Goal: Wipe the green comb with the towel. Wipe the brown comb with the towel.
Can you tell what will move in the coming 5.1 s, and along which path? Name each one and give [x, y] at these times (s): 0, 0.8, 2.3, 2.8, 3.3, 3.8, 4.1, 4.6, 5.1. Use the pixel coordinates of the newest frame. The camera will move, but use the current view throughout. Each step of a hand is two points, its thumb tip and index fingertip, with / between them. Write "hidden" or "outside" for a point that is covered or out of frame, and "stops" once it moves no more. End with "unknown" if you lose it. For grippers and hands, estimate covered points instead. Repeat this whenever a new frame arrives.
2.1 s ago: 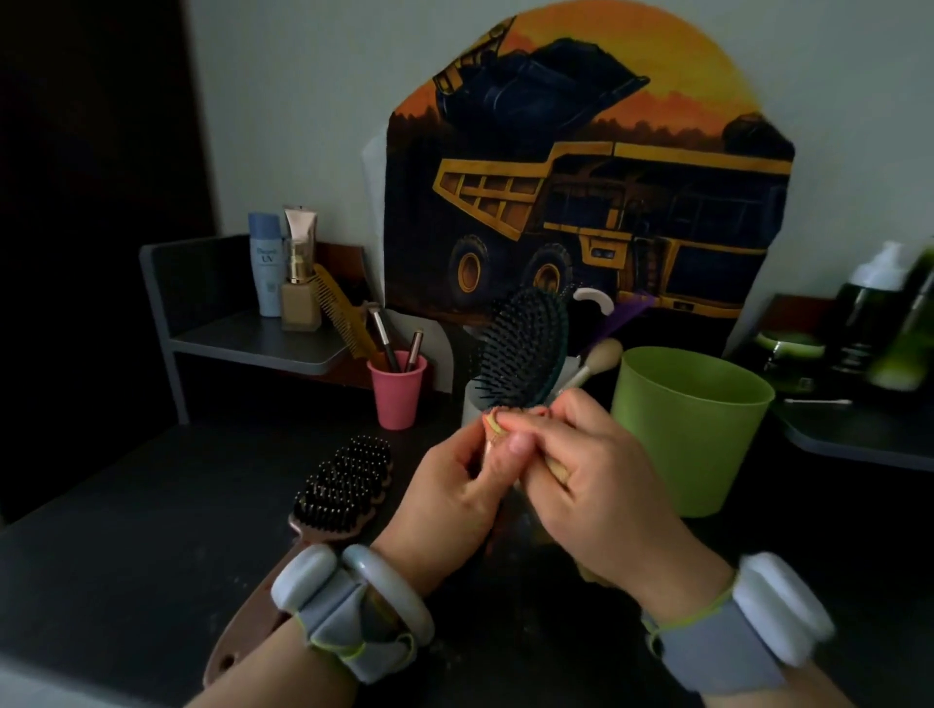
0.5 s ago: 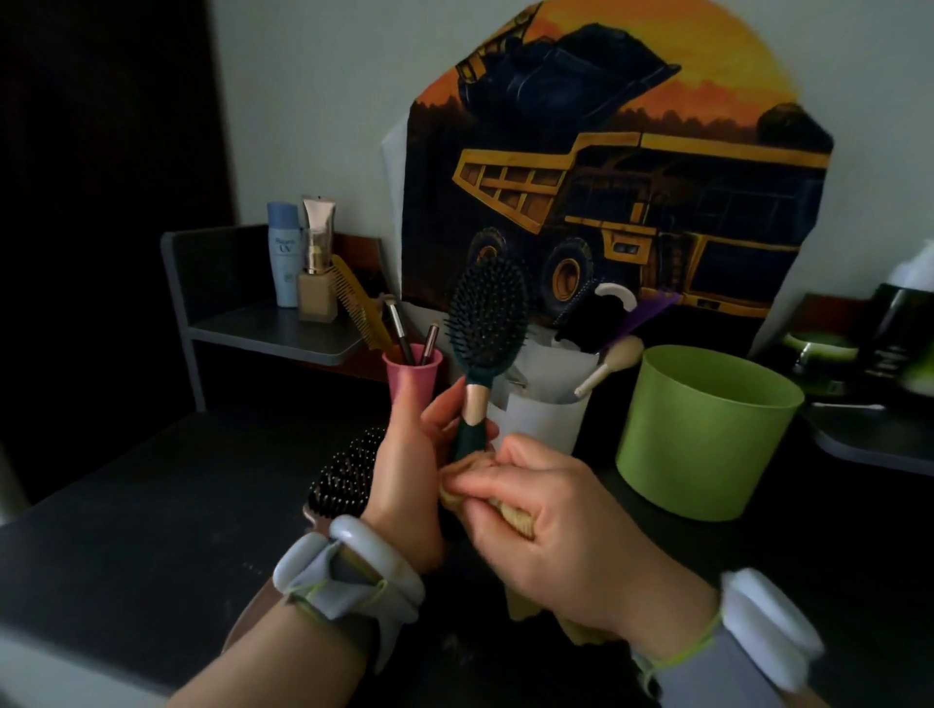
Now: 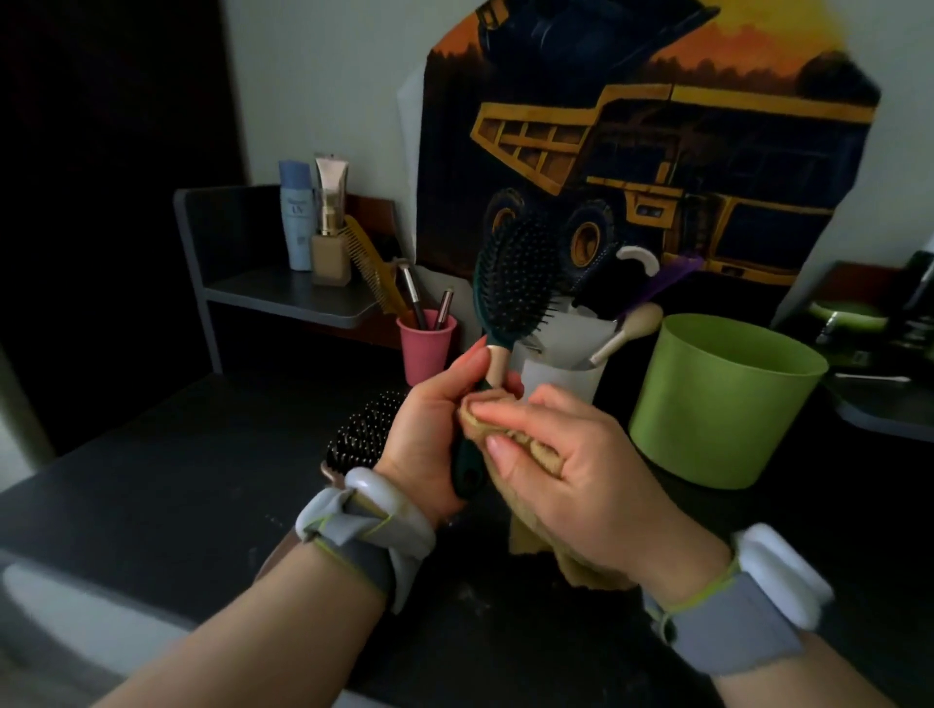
dark green oval hairbrush: [504, 328] [479, 333] [590, 389] [724, 230] [641, 134] [570, 234] [568, 229] [566, 233] [567, 256]
yellowish towel: [540, 523] [526, 526] [751, 571] stops
left hand: [500, 352]/[519, 366] [479, 347]/[514, 349] [545, 399]/[562, 479] [528, 391]/[520, 444] [523, 371]/[536, 395] [508, 378]/[517, 399] [510, 382]/[519, 406] [509, 385]/[515, 407] [509, 389]/[513, 420]
right hand: [492, 432]/[473, 391] [479, 440]/[450, 409] [593, 340]/[578, 376] [739, 156]/[726, 207] [610, 125]/[631, 123] [545, 247]/[569, 253] [535, 238]/[583, 219] [559, 233]/[593, 194] [523, 369]/[509, 371]

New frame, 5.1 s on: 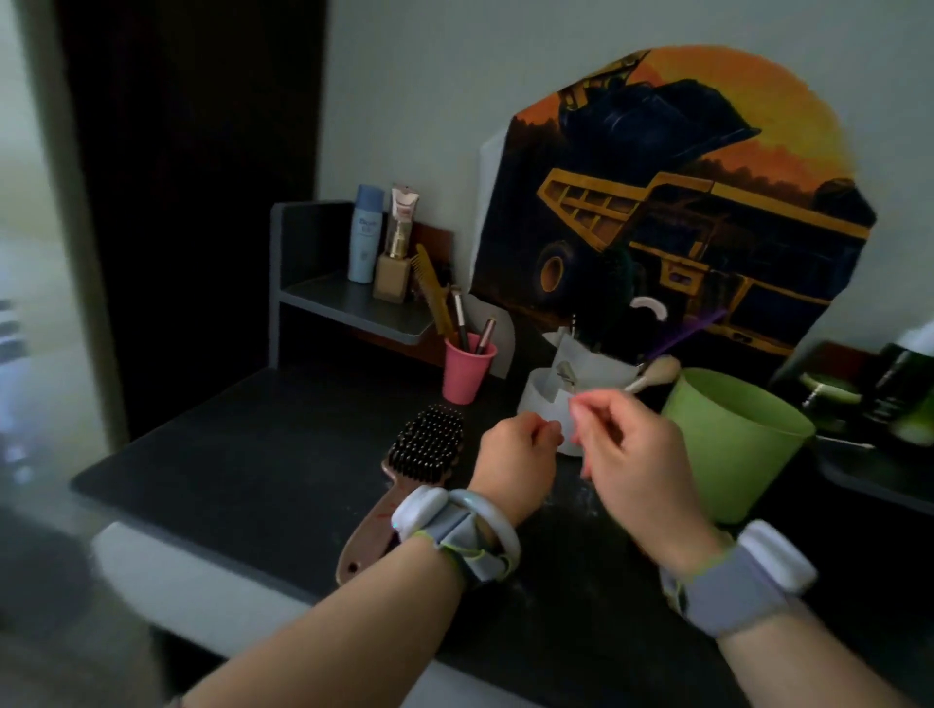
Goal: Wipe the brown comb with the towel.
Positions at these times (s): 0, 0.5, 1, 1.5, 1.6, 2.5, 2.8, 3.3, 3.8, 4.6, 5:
brown vented hairbrush: [409, 479] [430, 465] [408, 482] [445, 447] [470, 416] [560, 355] [565, 367] [588, 364] [605, 372] [606, 368] [575, 347]
yellowish towel: [740, 595] [740, 595] [695, 567] [734, 629] [723, 597] [545, 410] [543, 422] [555, 406] [615, 427] [617, 426] [608, 513]
left hand: [551, 421]/[551, 448] [454, 468]/[419, 471] [414, 516]/[388, 522] [441, 473]/[429, 471] [460, 410]/[462, 439] [494, 337]/[548, 393] [506, 343]/[552, 403] [518, 352]/[571, 416] [533, 367]/[554, 435] [532, 366]/[560, 434] [508, 345]/[544, 414]
right hand: [576, 408]/[564, 409] [634, 497]/[618, 475] [647, 551]/[647, 516] [652, 521]/[645, 495] [647, 483]/[643, 454] [530, 433]/[525, 407] [525, 443]/[516, 422] [549, 421]/[541, 399] [590, 400]/[586, 368] [590, 397]/[589, 363] [570, 421]/[558, 429]

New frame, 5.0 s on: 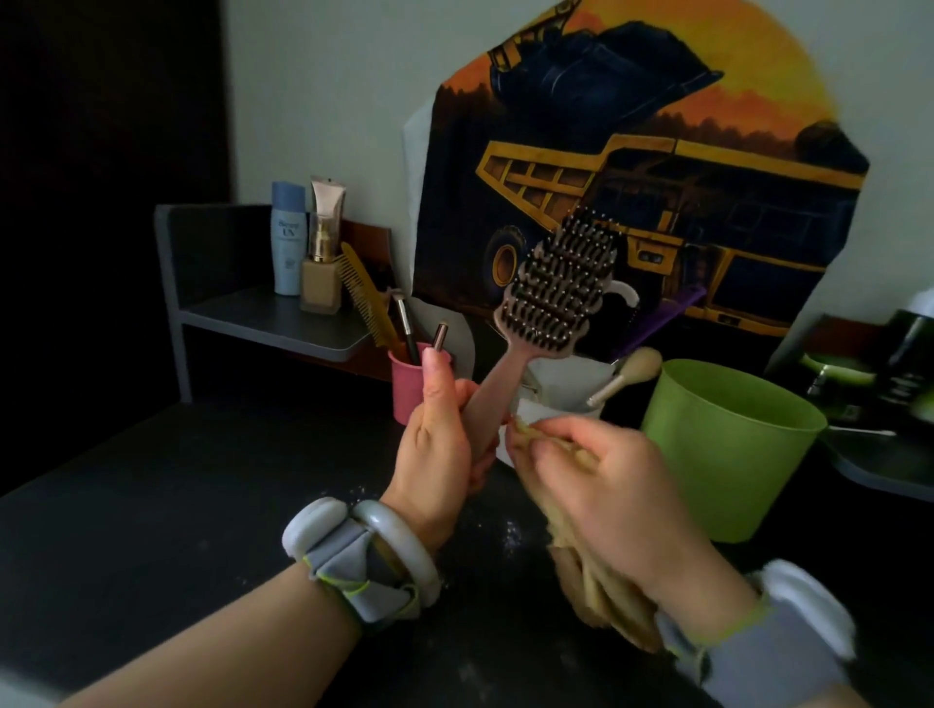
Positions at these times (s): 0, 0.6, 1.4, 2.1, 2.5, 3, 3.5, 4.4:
brown vented hairbrush: [528, 342] [563, 364] [590, 368] [589, 349] [588, 359] [602, 357] [564, 347] [588, 357]
yellowish towel: [581, 558] [562, 517] [552, 517] [585, 504] [560, 537] [571, 516] [581, 518] [576, 526]
left hand: [436, 346]/[500, 428] [462, 358]/[521, 441] [485, 376]/[543, 436] [513, 377]/[565, 432] [502, 365]/[560, 428] [548, 415]/[570, 412] [520, 390]/[539, 418] [476, 363]/[565, 418]
right hand: [531, 435]/[516, 446] [561, 402]/[549, 396] [558, 397]/[551, 363] [584, 390]/[576, 347] [546, 412]/[528, 387] [583, 382]/[564, 346] [592, 401]/[575, 371] [572, 398]/[558, 357]

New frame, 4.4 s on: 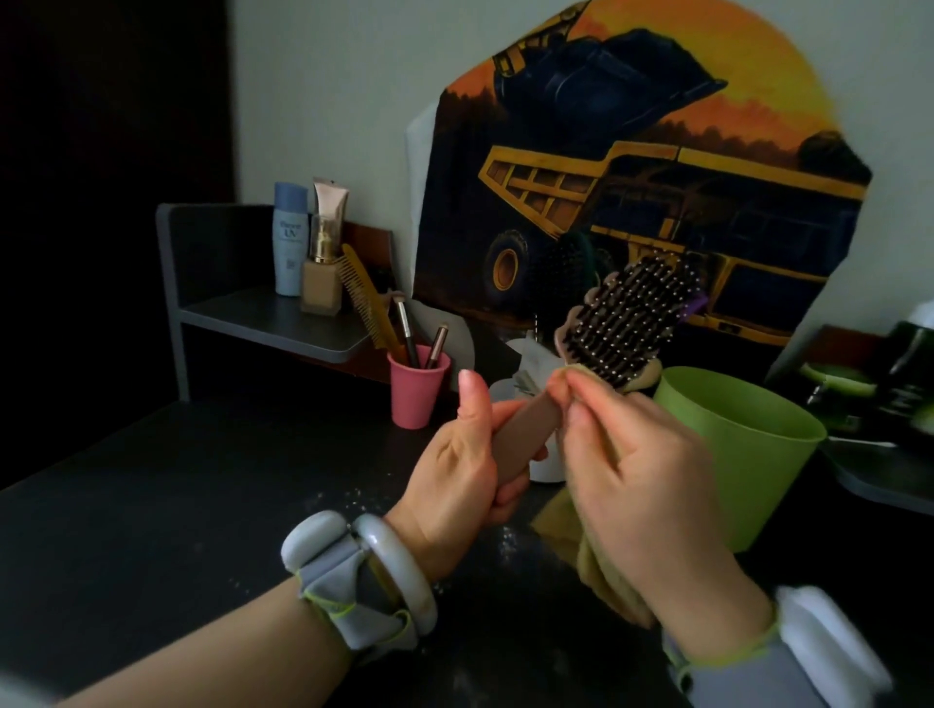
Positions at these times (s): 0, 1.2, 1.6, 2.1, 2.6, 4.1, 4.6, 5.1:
brown vented hairbrush: [587, 363] [525, 362] [571, 380] [540, 379] [569, 382] [498, 354] [523, 381] [491, 357]
yellowish towel: [572, 534] [553, 551] [546, 566] [545, 605] [569, 540] [530, 615] [556, 567] [529, 567]
left hand: [474, 368]/[563, 425] [471, 359]/[553, 397] [500, 371]/[552, 450] [467, 366]/[553, 444] [505, 388]/[531, 499] [478, 373]/[523, 397] [510, 398]/[546, 436] [483, 371]/[523, 397]
right hand: [570, 405]/[556, 364] [513, 458]/[488, 429] [516, 449]/[498, 411] [487, 487]/[461, 455] [558, 419]/[554, 384] [466, 502]/[439, 469] [521, 452]/[498, 417] [462, 545]/[434, 538]

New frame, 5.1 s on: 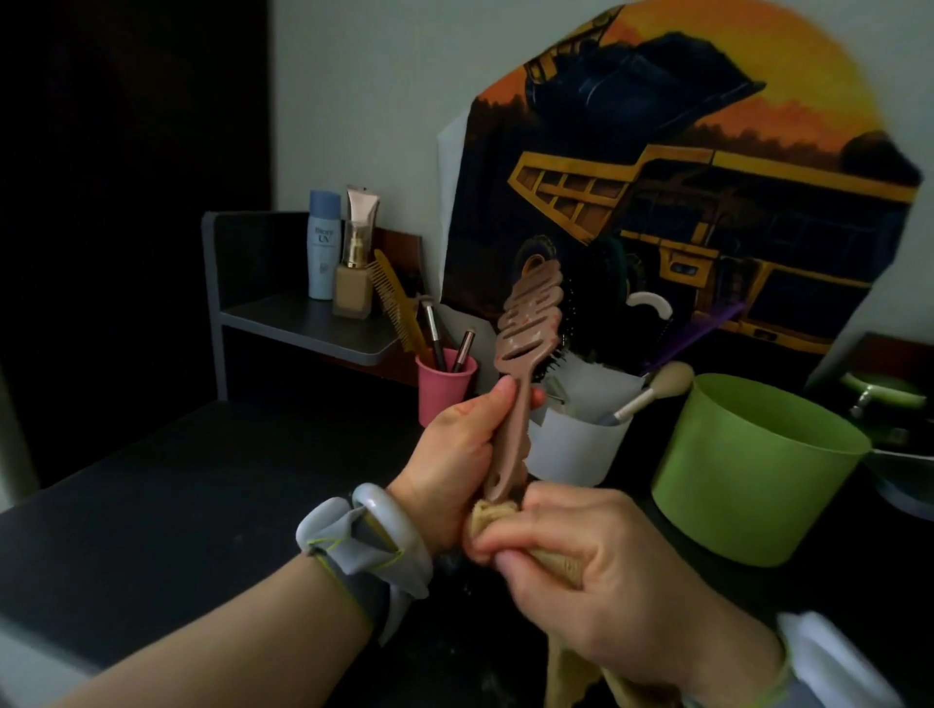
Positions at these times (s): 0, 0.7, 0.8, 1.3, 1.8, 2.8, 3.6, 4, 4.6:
brown vented hairbrush: [522, 362] [463, 347] [467, 343] [588, 386] [623, 467] [585, 438] [599, 446] [589, 435] [594, 441]
yellowish towel: [562, 572] [595, 550] [600, 545] [593, 417] [689, 506] [619, 552] [642, 527] [638, 536] [657, 525]
left hand: [513, 375]/[554, 402] [480, 368]/[505, 366] [487, 370]/[510, 370] [562, 429]/[575, 457] [588, 488]/[597, 515] [571, 468]/[576, 490] [573, 468]/[583, 498] [562, 455]/[582, 480] [567, 457]/[584, 490]
right hand: [494, 548]/[467, 539] [578, 444]/[554, 423] [594, 432]/[577, 407] [578, 432]/[568, 409] [715, 378]/[704, 367] [605, 421]/[600, 420] [652, 398]/[644, 396] [636, 409]/[633, 406] [669, 394]/[667, 394]

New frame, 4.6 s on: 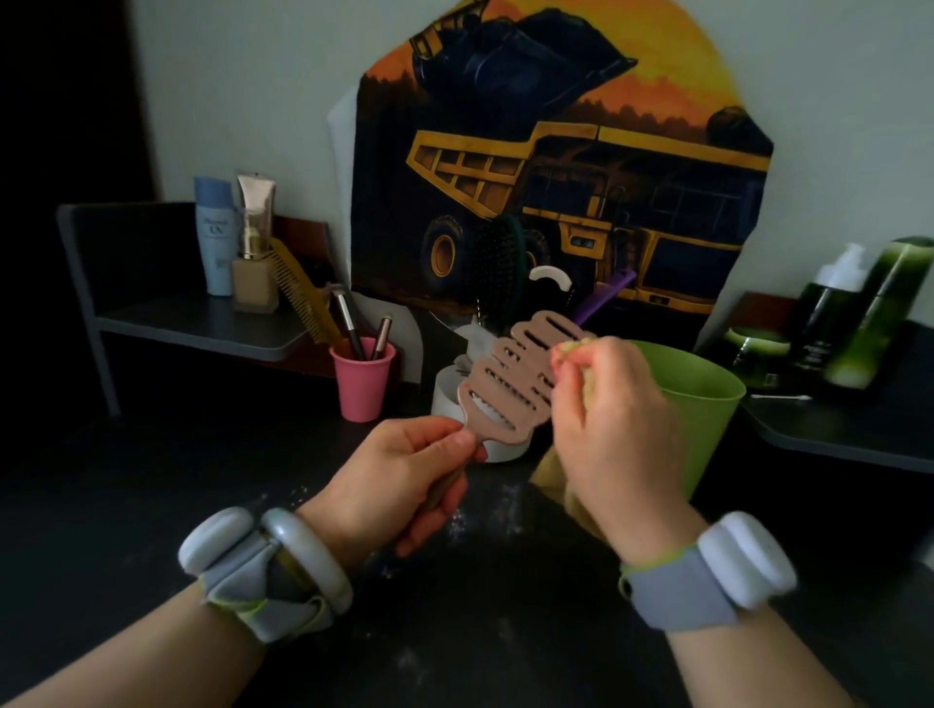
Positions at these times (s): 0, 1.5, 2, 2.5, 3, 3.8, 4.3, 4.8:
brown vented hairbrush: [496, 412] [555, 402] [562, 399] [524, 439] [494, 410] [510, 413] [508, 410] [501, 412]
yellowish towel: [559, 485] [501, 547] [507, 545] [593, 478] [535, 495] [584, 463] [590, 464] [588, 446]
left hand: [471, 430]/[489, 460] [478, 469]/[492, 485] [481, 466]/[492, 484] [494, 464]/[501, 471] [474, 437]/[480, 433] [480, 443]/[484, 437] [482, 440]/[484, 443] [469, 428]/[480, 458]
right hand: [563, 360]/[562, 360] [465, 424]/[473, 432] [473, 426]/[481, 432] [607, 342]/[595, 351] [518, 379]/[508, 369] [593, 344]/[583, 346] [612, 362]/[590, 369] [631, 330]/[616, 318]

